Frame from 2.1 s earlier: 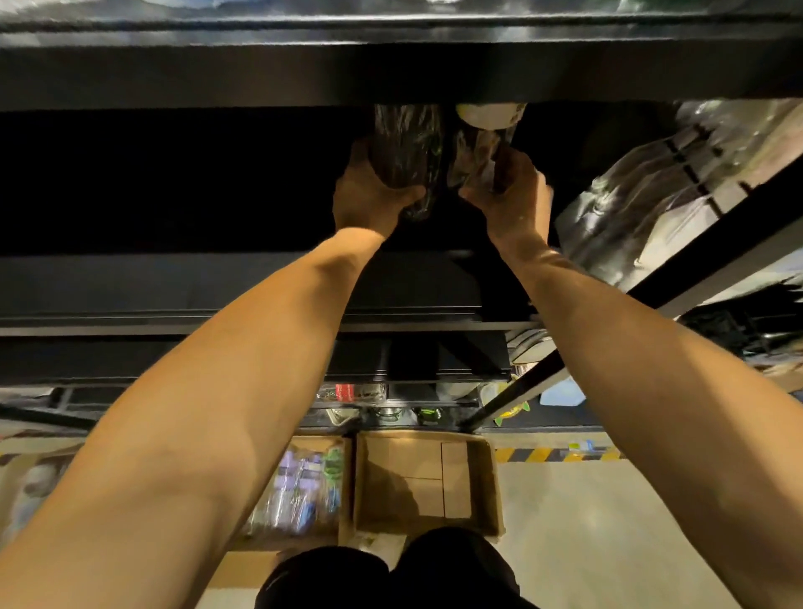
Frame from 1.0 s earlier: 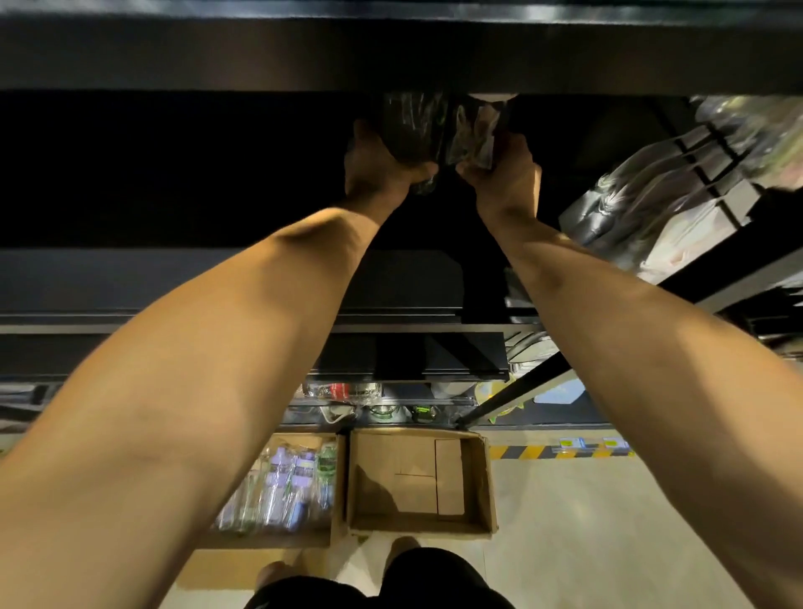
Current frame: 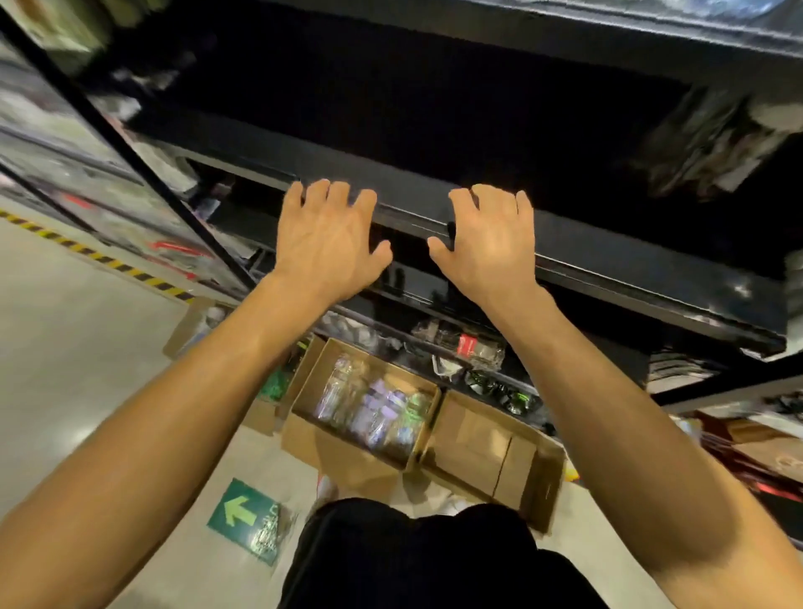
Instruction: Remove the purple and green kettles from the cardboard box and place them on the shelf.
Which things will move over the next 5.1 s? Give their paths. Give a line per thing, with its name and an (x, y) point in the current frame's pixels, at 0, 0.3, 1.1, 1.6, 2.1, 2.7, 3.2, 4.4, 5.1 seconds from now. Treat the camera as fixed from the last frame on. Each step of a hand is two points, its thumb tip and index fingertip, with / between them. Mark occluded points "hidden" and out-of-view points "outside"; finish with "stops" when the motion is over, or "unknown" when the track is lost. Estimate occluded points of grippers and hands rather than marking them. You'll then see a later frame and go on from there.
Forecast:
purple bottle with lime strap: (369, 408) (369, 408) (369, 408) (369, 408) (369, 408) (374, 405) (357, 408) (339, 289) (411, 179)
green bottle with loop handle: (408, 422) (408, 422) (408, 422) (408, 422) (408, 422) (414, 414) (403, 416) (408, 303) (515, 195)
left hand: (387, 242)/(362, 196) (295, 289)/(276, 249) (328, 386)/(327, 354) (357, 420)/(354, 400) (367, 421)/(361, 396) (377, 420)/(371, 406) (362, 414)/(358, 416) (344, 313)/(334, 308) (419, 214)/(404, 184)
right hand: (431, 236)/(460, 195) (347, 281)/(363, 246) (348, 397)/(363, 373) (378, 425)/(393, 412) (390, 423)/(414, 416) (392, 423)/(415, 427) (387, 427)/(409, 430) (375, 341)/(418, 314) (475, 240)/(530, 207)

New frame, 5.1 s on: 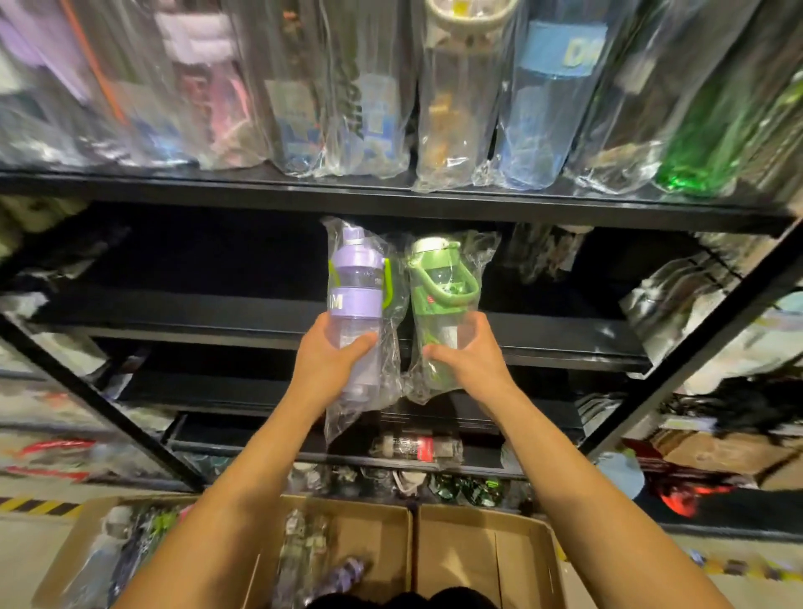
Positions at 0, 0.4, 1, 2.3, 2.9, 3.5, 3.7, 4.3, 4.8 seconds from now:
purple bottle with lime strap: (358, 314) (383, 284) (400, 273) (410, 252) (416, 240) (421, 237) (422, 239) (419, 247) (415, 253)
green bottle with loop handle: (442, 308) (473, 285) (478, 277) (475, 255) (478, 243) (477, 244) (475, 243) (469, 251) (467, 256)
left hand: (372, 339)/(352, 319) (406, 299)/(370, 268) (419, 297)/(385, 278) (416, 300)/(393, 310) (426, 277)/(398, 250) (432, 266)/(407, 241) (432, 267)/(408, 243) (430, 266)/(396, 251) (376, 294)/(367, 288)
right hand: (423, 348)/(454, 313) (449, 313)/(484, 283) (448, 313)/(494, 283) (458, 291)/(489, 270) (458, 271)/(489, 256) (458, 265)/(488, 253) (457, 263)/(487, 251) (455, 261)/(492, 251) (458, 265)/(486, 254)

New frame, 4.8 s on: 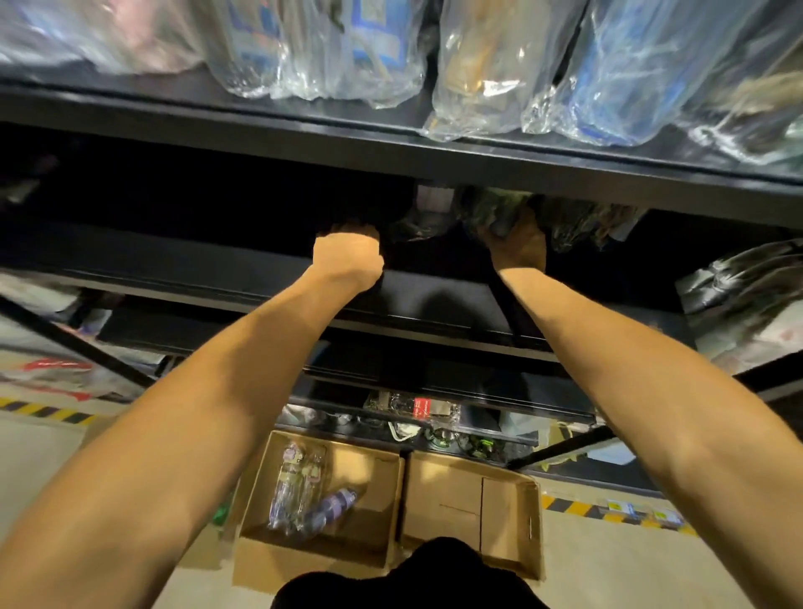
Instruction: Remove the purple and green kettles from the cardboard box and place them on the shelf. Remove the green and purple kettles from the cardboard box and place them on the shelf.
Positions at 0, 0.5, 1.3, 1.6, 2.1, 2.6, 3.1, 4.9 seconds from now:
purple bottle marked HI: (329, 510) (329, 510) (329, 510) (329, 510) (329, 510) (329, 510) (329, 512) (354, 490)
left hand: (374, 257)/(364, 247) (375, 263)/(364, 236) (160, 378)/(151, 351) (174, 449)/(175, 425) (240, 513)/(237, 485) (279, 517)/(272, 503) (300, 507)/(288, 501) (309, 489)/(302, 491)
right hand: (482, 225)/(520, 210) (465, 273)/(487, 284) (241, 377)/(262, 345) (232, 438)/(254, 411) (270, 512)/(293, 489) (307, 531)/(323, 507) (329, 501)/(340, 513) (330, 496)/(344, 480)

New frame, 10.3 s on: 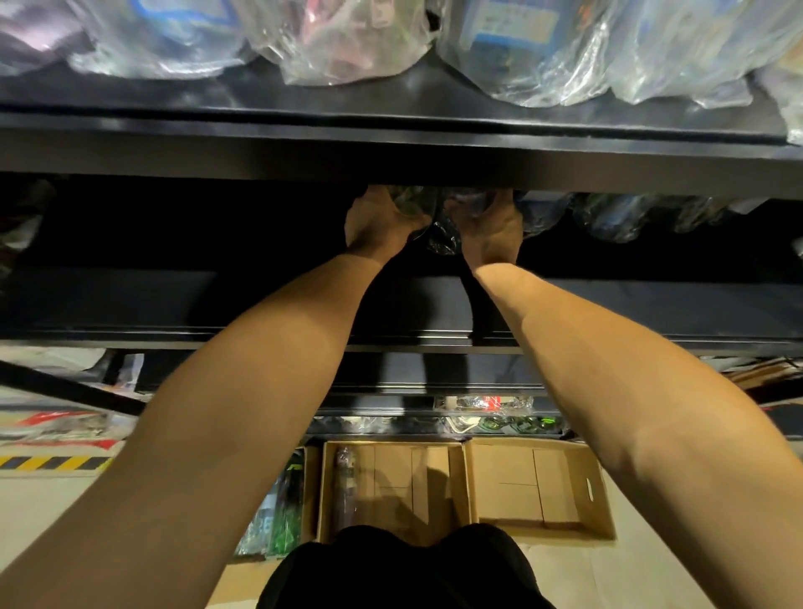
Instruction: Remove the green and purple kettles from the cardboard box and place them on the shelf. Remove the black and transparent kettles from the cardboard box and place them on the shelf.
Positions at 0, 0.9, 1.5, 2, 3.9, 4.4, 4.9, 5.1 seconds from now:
pale green bottle with pink handle: (412, 205) (409, 205) (402, 190) stops
left hand: (429, 216)/(401, 193) (418, 243)/(365, 204) (376, 416)/(340, 367) (242, 559)/(204, 519) (303, 516)/(277, 502) stops
right hand: (448, 199)/(485, 192) (464, 220)/(502, 211) (464, 388)/(486, 339) (311, 517)/(320, 454) (330, 514)/(350, 501) (339, 514)/(349, 510) (333, 515)/(339, 516) (328, 520)/(343, 511)

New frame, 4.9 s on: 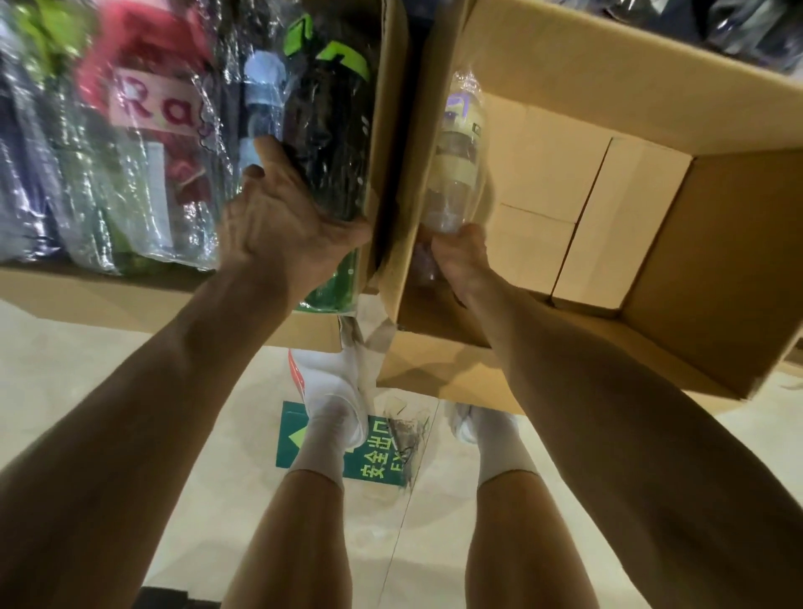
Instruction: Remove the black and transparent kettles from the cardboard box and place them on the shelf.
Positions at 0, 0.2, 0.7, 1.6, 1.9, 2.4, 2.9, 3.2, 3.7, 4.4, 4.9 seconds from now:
clear bottle with yellow band and purple latch: (449, 176) (461, 188) hidden hidden hidden hidden hidden hidden hidden hidden hidden
right hand: (420, 233)/(430, 236) (426, 244)/(453, 230) unknown

